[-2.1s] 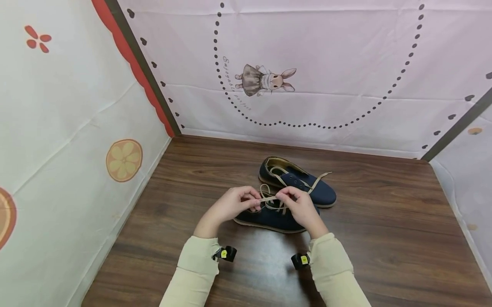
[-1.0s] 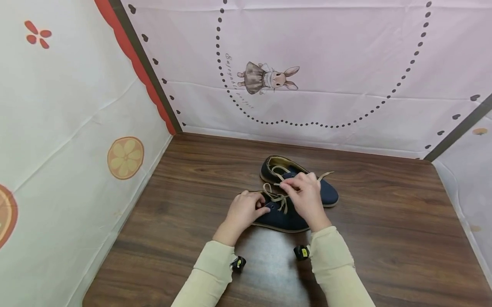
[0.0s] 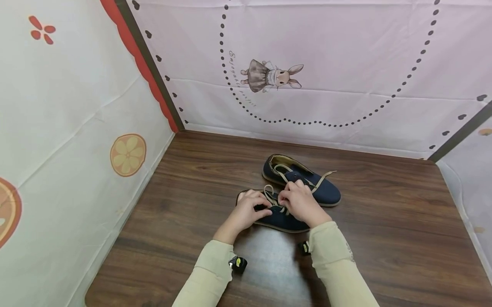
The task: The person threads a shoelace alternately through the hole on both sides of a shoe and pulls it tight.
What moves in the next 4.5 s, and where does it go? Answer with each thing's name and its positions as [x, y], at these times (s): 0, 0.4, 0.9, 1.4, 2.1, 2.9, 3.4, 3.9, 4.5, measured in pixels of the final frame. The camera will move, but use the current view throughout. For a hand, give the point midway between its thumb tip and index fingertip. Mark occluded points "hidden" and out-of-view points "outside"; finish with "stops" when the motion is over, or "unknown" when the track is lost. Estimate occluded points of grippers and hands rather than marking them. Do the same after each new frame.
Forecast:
tan shoelace: [274, 199] [277, 204] [277, 205] [277, 204] [277, 204] [277, 206] [278, 201] [271, 203] [263, 212]
left hand: [262, 209] [262, 209] [262, 209] [262, 206] [263, 206] [262, 207] [264, 208] [212, 181] [202, 185]
right hand: [269, 202] [268, 202] [267, 202] [268, 201] [268, 200] [266, 201] [274, 190] [273, 205] [273, 204]

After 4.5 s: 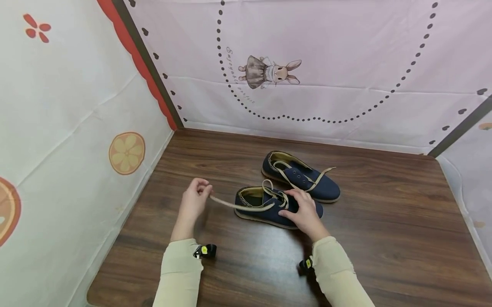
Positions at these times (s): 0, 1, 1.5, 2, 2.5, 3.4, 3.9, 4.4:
navy blue shoe: [275, 211] [275, 209] [254, 190] [253, 180] [253, 180] [249, 177] [244, 161] [259, 164]
navy blue shoe: [301, 177] [301, 177] [301, 177] [298, 171] [300, 177] [298, 200] [300, 204] [272, 217]
tan shoelace: [260, 208] [247, 176] stops
left hand: [201, 183] [222, 179] [221, 182] [264, 202] [270, 206] [260, 199] [253, 180] [280, 176]
right hand: [272, 201] [282, 209] [260, 199] [274, 181] [295, 181] [295, 206] [299, 211] [268, 219]

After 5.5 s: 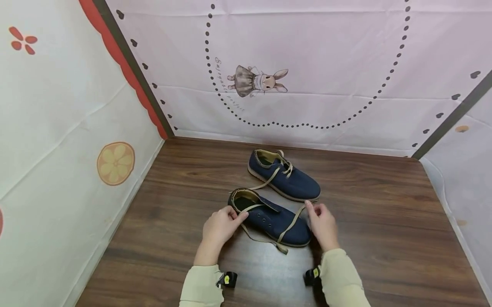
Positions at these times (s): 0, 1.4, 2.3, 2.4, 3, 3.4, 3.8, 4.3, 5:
navy blue shoe: [270, 219] [270, 219] [270, 219] [266, 215] [268, 208] [272, 203] stops
tan shoelace: [278, 244] [276, 240] [276, 252] [268, 256] [265, 249] [265, 242] [267, 241] [268, 240] [274, 211]
left hand: [233, 214] [250, 217] [258, 234] [258, 234] [262, 223] [265, 216] [266, 214] [265, 200] [264, 204]

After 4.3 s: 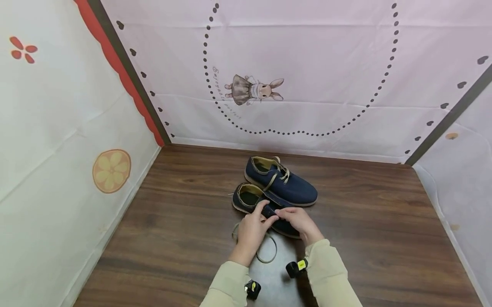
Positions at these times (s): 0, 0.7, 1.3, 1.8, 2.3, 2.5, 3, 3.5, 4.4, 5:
tan shoelace: [265, 247] [275, 218] [276, 203] [271, 225] [277, 205] [276, 201] [278, 214] [270, 222] [284, 214] [276, 221]
left hand: [262, 207] [261, 211] [262, 212] [261, 211] [261, 212] [262, 211] [256, 229] [242, 222] [262, 209] [267, 197]
right hand: [266, 212] [276, 186] [273, 178] [268, 214] [272, 191] [273, 185] [280, 189] [271, 214] [312, 177] [279, 207]

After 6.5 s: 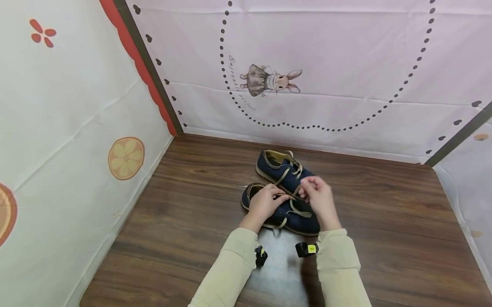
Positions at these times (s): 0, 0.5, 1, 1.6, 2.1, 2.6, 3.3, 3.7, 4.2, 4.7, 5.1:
tan shoelace: [294, 210] [292, 200] [290, 211] [290, 228] [280, 218] [282, 218] [285, 224] [286, 202] [283, 211] [265, 222] [274, 213]
left hand: [277, 195] [277, 195] [265, 187] [265, 204] [265, 208] [268, 211] [267, 210] [268, 210] [260, 201] [246, 200] [258, 206]
right hand: [291, 180] [299, 164] [291, 185] [275, 210] [273, 209] [275, 206] [271, 209] [283, 175] [269, 182] [259, 225] [263, 217]

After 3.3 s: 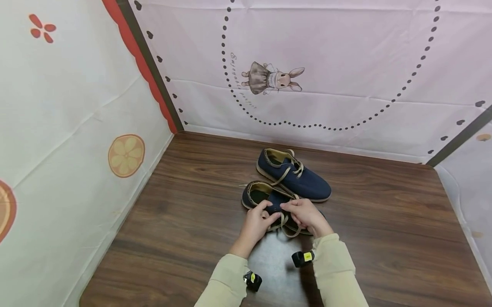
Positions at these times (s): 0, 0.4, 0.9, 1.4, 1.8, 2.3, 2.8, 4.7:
tan shoelace: [285, 223] [287, 201] [284, 210] [266, 221] [275, 212] [280, 223] [289, 210] [261, 183]
left hand: [268, 209] [268, 209] [261, 200] [247, 198] [259, 205] [270, 200] [275, 191] [211, 166]
right hand: [272, 208] [284, 174] [270, 181] [259, 223] [264, 215] [277, 203] [284, 185] [280, 191]

